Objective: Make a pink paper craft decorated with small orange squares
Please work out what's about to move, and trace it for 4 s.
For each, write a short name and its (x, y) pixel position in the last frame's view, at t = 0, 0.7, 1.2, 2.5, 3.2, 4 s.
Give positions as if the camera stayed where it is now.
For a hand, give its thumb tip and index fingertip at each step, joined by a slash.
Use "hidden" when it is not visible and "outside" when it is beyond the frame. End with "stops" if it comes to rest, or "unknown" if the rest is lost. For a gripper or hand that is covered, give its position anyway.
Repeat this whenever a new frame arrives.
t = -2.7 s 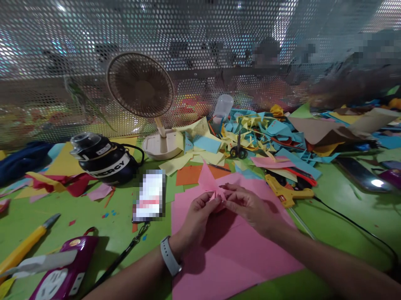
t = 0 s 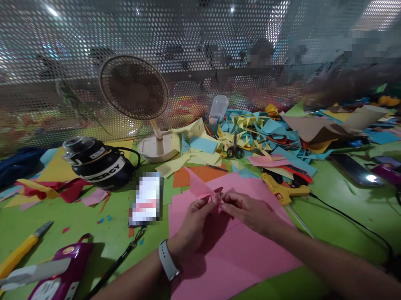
folded pink paper craft: (206, 190) (205, 191) (207, 188) (224, 190) (213, 174) (213, 189)
left hand: (221, 197)/(219, 206) (222, 198)/(222, 205) (222, 197)/(220, 207) (214, 206)/(219, 185) (209, 189)/(216, 184) (214, 190)/(210, 197)
right hand: (220, 204)/(218, 210) (216, 212)/(223, 220) (221, 205)/(223, 215) (227, 190)/(234, 197) (233, 176)/(232, 184) (375, 191)/(377, 190)

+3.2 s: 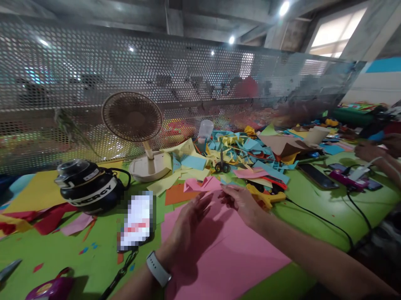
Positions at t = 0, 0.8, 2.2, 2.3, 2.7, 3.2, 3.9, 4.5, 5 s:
folded pink paper craft: (204, 186) (204, 200) (206, 199) (206, 200) (207, 201) (207, 202) (206, 203) (205, 204) (200, 205)
left hand: (200, 199)/(206, 195) (205, 200)/(202, 207) (209, 204)/(211, 212) (208, 204)/(211, 212) (209, 205)/(212, 212) (208, 206)/(214, 211) (215, 210)/(214, 216) (214, 209)/(212, 218) (209, 206)/(207, 212)
right hand: (220, 185)/(221, 193) (301, 180)/(301, 179) (216, 213)/(219, 216) (217, 214)/(219, 216) (217, 214)/(218, 216) (217, 215)/(219, 217) (216, 217)/(220, 220) (216, 216)/(218, 218) (219, 203)/(221, 202)

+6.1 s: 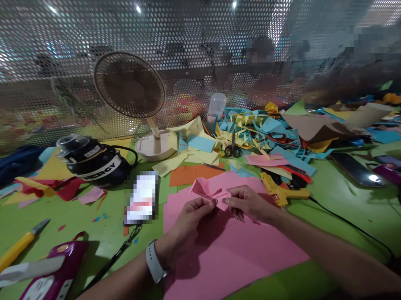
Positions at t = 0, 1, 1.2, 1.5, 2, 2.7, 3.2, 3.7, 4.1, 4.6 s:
folded pink paper craft: (211, 193) (216, 190) (215, 192) (215, 195) (215, 194) (217, 193) (219, 193) (220, 192) (229, 205) (220, 203)
left hand: (217, 203)/(216, 209) (222, 207)/(225, 216) (223, 210)/(227, 223) (225, 215)/(230, 227) (226, 214)/(235, 228) (226, 210)/(232, 229) (227, 210)/(224, 232) (218, 203)/(226, 223) (231, 223)/(222, 240) (209, 212)/(203, 218)
right hand: (220, 202)/(231, 210) (219, 201)/(227, 212) (220, 207)/(227, 214) (219, 208)/(226, 218) (219, 206)/(229, 213) (220, 205)/(227, 216) (220, 207)/(227, 214) (220, 201)/(228, 208) (237, 176)/(238, 188) (227, 198)/(239, 200)

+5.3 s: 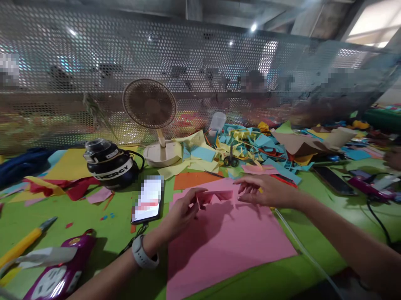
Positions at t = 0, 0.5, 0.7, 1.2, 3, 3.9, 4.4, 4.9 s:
folded pink paper craft: (217, 197) (215, 205) (217, 212) (208, 194) (204, 202) (203, 208) (199, 208) (199, 207)
yellow hot glue gun: (264, 190) (264, 190) (264, 190) (264, 190) (228, 186) (232, 195) (229, 196) (228, 204)
left hand: (201, 202)/(206, 192) (194, 208)/(207, 202) (195, 207)/(207, 195) (188, 189)/(192, 190) (200, 214)/(201, 191) (195, 220)/(202, 195) (185, 215)/(189, 214) (188, 209)/(185, 210)
right hand: (239, 198)/(233, 186) (223, 221)/(214, 191) (218, 206)/(210, 198) (213, 203)/(211, 190) (222, 198)/(223, 200) (225, 206)/(225, 207) (222, 207)/(220, 207) (223, 214)/(220, 202)

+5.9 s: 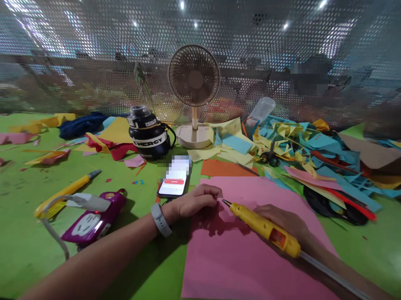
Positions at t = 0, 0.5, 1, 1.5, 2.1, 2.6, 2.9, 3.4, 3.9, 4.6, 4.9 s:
folded pink paper craft: (230, 212) (229, 212) (228, 213) (227, 212) (225, 210) (226, 211) (229, 211) (238, 216) (237, 214) (238, 213) (237, 209)
yellow hot glue gun: (266, 228) (269, 232) (269, 233) (269, 234) (267, 234) (265, 235) (273, 230) (298, 155) (249, 163) (248, 163) (259, 162)
right hand: (257, 226)/(246, 222) (259, 226)/(247, 224) (257, 229)/(246, 225) (257, 225)/(245, 219) (258, 227)/(246, 218) (257, 233)/(246, 226) (260, 227)/(250, 221) (283, 156)/(277, 169) (239, 167)/(247, 177) (237, 168)/(244, 177) (247, 167)/(247, 174)

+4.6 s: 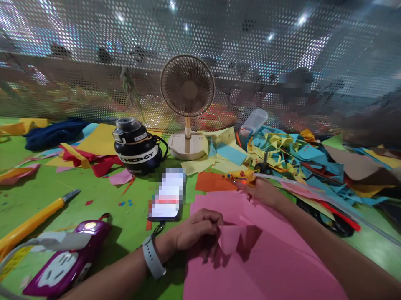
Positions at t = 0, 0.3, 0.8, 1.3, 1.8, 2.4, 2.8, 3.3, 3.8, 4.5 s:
yellow hot glue gun: (244, 178) (256, 178) (243, 174) (241, 174) (248, 172) (242, 168) (241, 167) (242, 166) (242, 165) (280, 225)
left hand: (218, 236)/(217, 237) (217, 230)/(217, 232) (216, 233)/(216, 234) (216, 233)/(216, 234) (216, 231)/(216, 233) (217, 230)/(217, 233) (217, 231)/(216, 232) (217, 231)/(217, 232) (217, 231)/(217, 232) (218, 229)/(217, 227)
right hand: (233, 184)/(241, 191) (244, 185)/(244, 189) (232, 181)/(234, 182) (230, 181)/(234, 183) (236, 179)/(237, 180) (231, 176)/(235, 181) (230, 176)/(237, 181) (231, 176)/(236, 180) (232, 175)/(239, 182) (269, 239)/(262, 234)

